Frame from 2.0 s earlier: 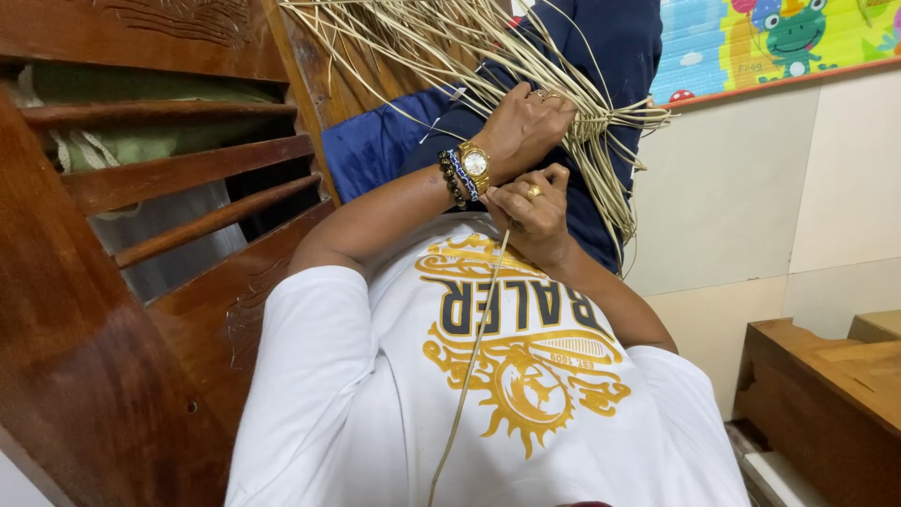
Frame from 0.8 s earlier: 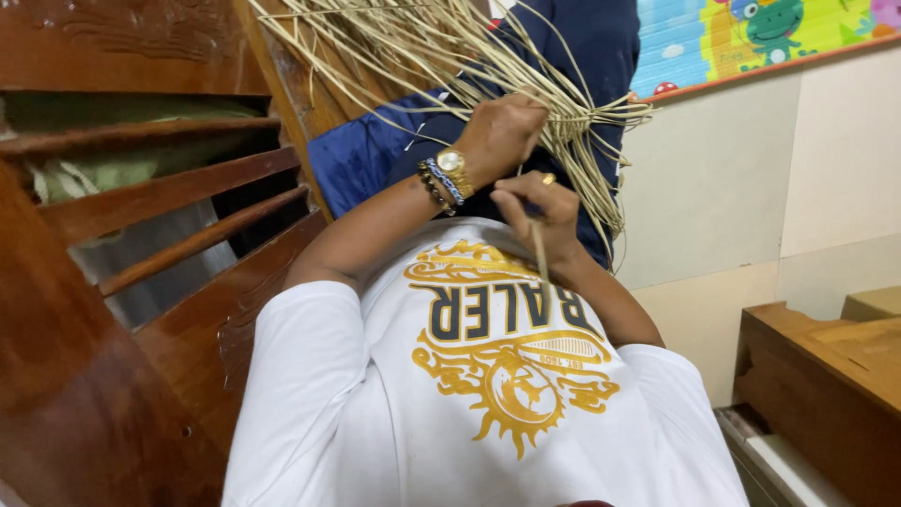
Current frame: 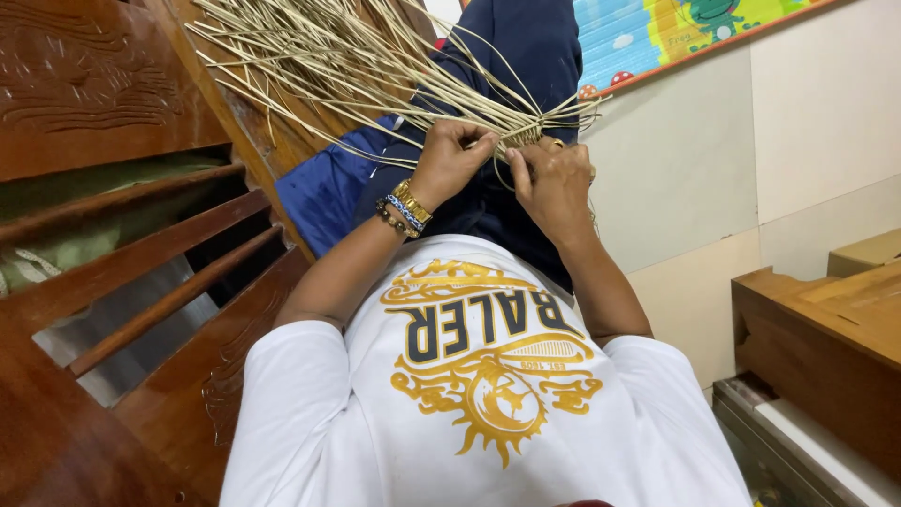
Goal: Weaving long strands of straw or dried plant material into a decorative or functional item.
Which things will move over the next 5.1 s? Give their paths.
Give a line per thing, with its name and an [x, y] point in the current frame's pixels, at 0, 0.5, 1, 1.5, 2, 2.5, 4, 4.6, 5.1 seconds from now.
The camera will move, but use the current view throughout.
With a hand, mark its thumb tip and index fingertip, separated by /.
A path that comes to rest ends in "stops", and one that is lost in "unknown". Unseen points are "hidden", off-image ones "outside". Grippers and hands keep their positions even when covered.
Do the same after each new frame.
partly woven bundle of straw strands: [515, 131] [512, 130] [513, 129] [511, 123] [500, 121] [511, 130] stops
left hand: [491, 141]/[497, 143] [498, 147]/[499, 151] [500, 146]/[499, 154] [499, 152]/[496, 154] [495, 153]/[492, 157] [507, 152]/[504, 151] [503, 144]/[497, 153] [502, 147]/[496, 165] [504, 150]/[500, 157]
right hand: [509, 153]/[517, 164] [508, 160]/[512, 155] [506, 158]/[508, 155] [510, 149]/[497, 148] [500, 146]/[492, 135] [510, 157]/[518, 154] [518, 157]/[522, 168] [522, 145]/[512, 137] [509, 148]/[515, 149]

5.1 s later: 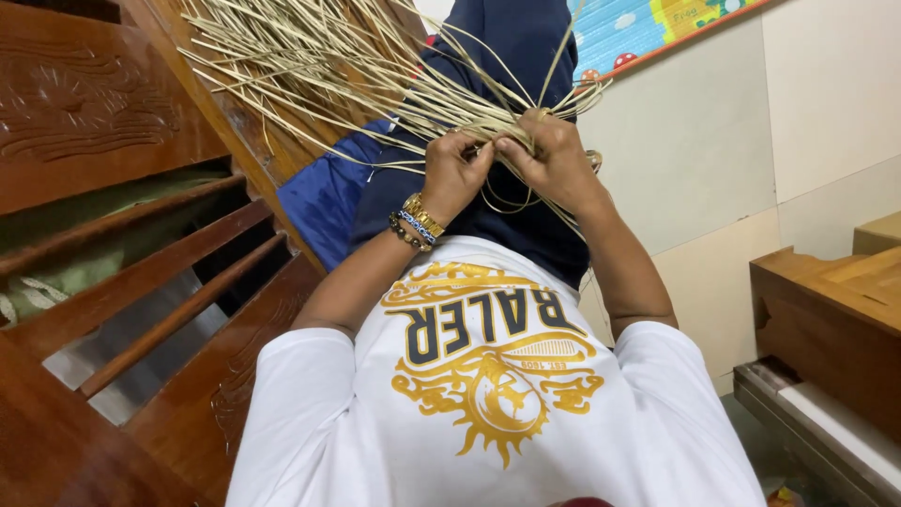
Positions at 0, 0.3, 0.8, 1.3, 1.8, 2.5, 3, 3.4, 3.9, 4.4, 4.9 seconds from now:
partly woven bundle of straw strands: [500, 125] [497, 126] [503, 131] [512, 130] [513, 132] [504, 128] [498, 125] [506, 136] [513, 136] [512, 142] [499, 139]
right hand: [499, 145]/[505, 145] [499, 141]/[492, 135] [512, 161]/[518, 157] [512, 164]/[522, 170] [511, 161]/[523, 154] [510, 157]/[505, 158] [502, 142]/[501, 136] [518, 158]/[523, 151] [514, 155]/[534, 161] [502, 169]/[524, 182] [497, 163]/[501, 168]

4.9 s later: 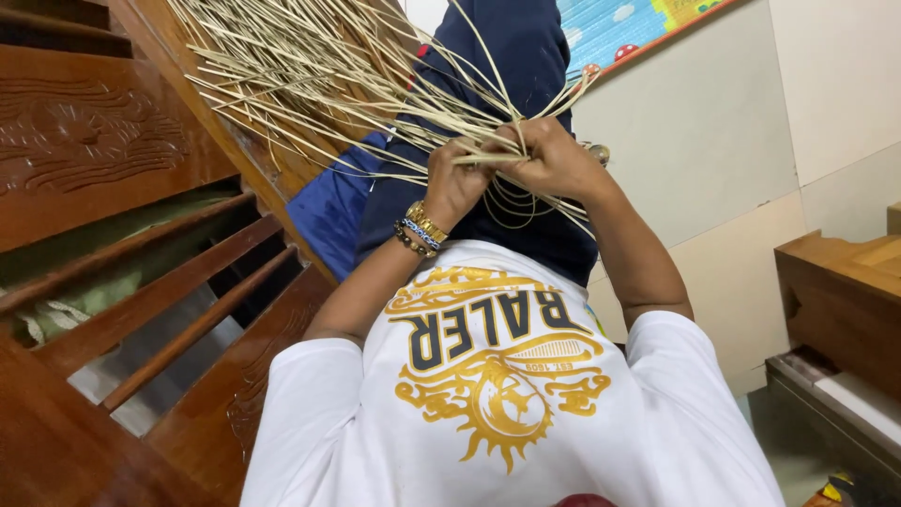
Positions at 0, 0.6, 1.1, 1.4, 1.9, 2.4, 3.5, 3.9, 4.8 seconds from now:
partly woven bundle of straw strands: [493, 141] [489, 129] [509, 141] [510, 146] [510, 142] [497, 134] [515, 142] [514, 147] [507, 146]
left hand: [498, 153]/[486, 161] [496, 152]/[494, 140] [497, 146]/[492, 146] stops
right hand: [490, 166]/[494, 170] [505, 143]/[497, 134] [519, 167]/[524, 159] [533, 168]/[542, 177] [513, 175]/[519, 173] [493, 155]/[508, 149] [523, 168]/[539, 168] [511, 159]/[534, 167] [507, 170]/[526, 180]

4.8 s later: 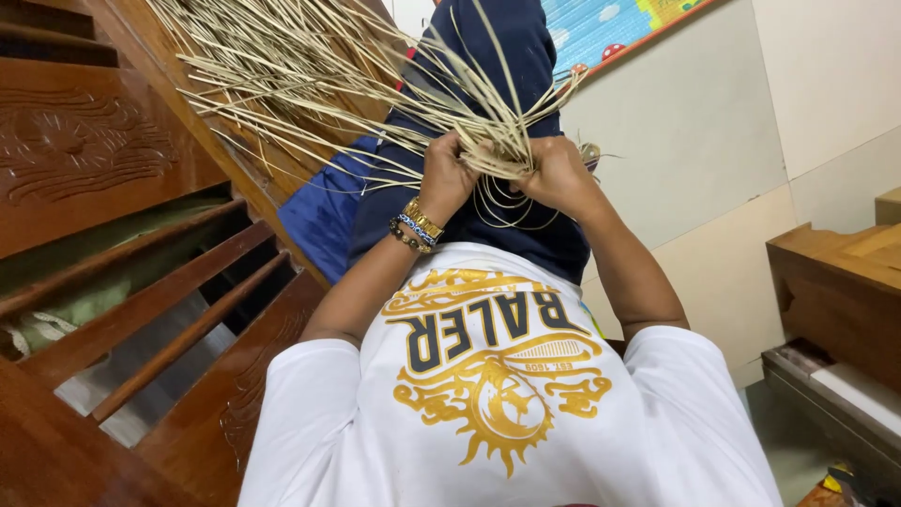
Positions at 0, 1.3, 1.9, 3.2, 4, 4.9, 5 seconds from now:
right hand: [499, 171]/[518, 180] [501, 167]/[515, 182] [514, 135]/[517, 147] [497, 185]/[516, 178] [511, 148]/[516, 160] [508, 143]/[491, 133] [486, 158]/[496, 152]

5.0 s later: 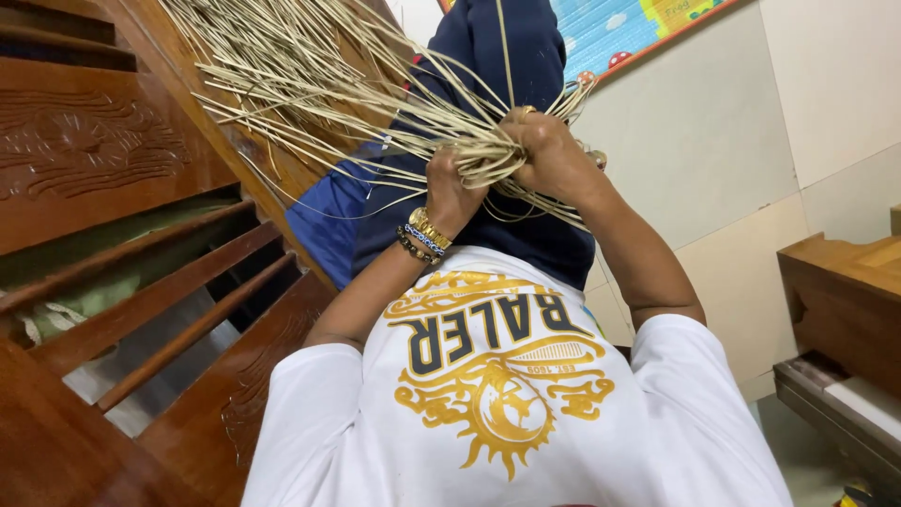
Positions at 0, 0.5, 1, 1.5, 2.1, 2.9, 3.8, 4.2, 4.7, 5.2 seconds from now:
partly woven bundle of straw strands: [489, 148] [502, 159] [506, 156] [511, 151] [502, 146] [496, 147] [511, 155] [505, 149] [504, 143] [495, 139]
left hand: [493, 148]/[480, 142] [491, 151]/[496, 151] [487, 155]/[486, 153] [494, 152]/[493, 156] [508, 162]/[500, 157] [507, 157]/[502, 145] [491, 157]/[487, 152] [497, 160]/[492, 159] [505, 154]/[498, 152] [507, 157]/[492, 153]
right hand: [491, 161]/[501, 155] [500, 182]/[503, 175] [503, 167]/[526, 170] [517, 179]/[538, 190] [514, 163]/[514, 167] [493, 148]/[501, 148] [520, 174]/[535, 173] [513, 171]/[529, 196] [519, 160]/[519, 169] [513, 152]/[514, 137]

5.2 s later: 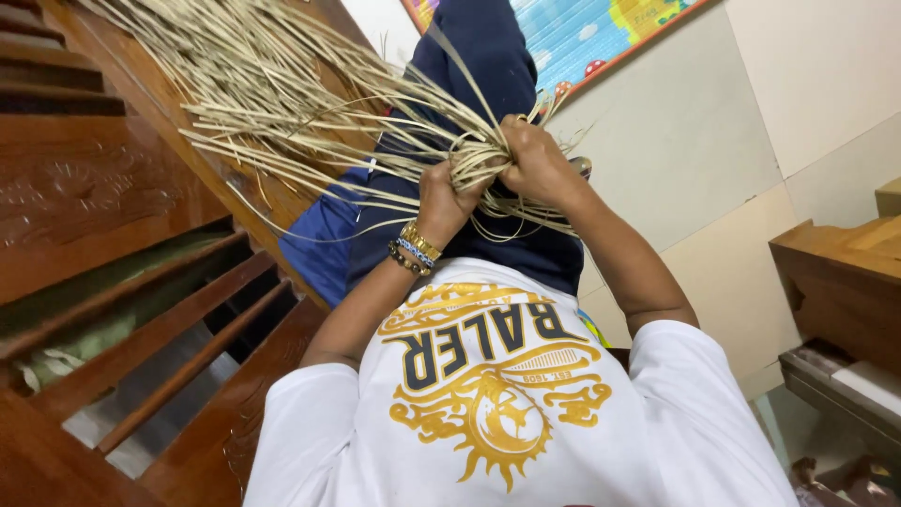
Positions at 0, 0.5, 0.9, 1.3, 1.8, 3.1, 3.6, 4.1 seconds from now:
partly woven bundle of straw strands: [480, 154] [484, 162] [488, 167] [492, 162] [484, 159] [490, 156] [500, 151] [493, 152]
left hand: [492, 170]/[478, 167] [477, 176]/[468, 156] [468, 178]/[467, 164] [475, 171]/[477, 174] [488, 168]/[477, 178] [481, 169]/[485, 164] [484, 169]/[489, 171] [484, 167]/[472, 136]
right hand: [498, 165]/[498, 151] [488, 166]/[492, 159] [491, 186]/[502, 182] [497, 178]/[514, 188] [505, 178]/[498, 180] [505, 176]/[508, 179] [503, 170]/[504, 179] [515, 153]/[497, 130]

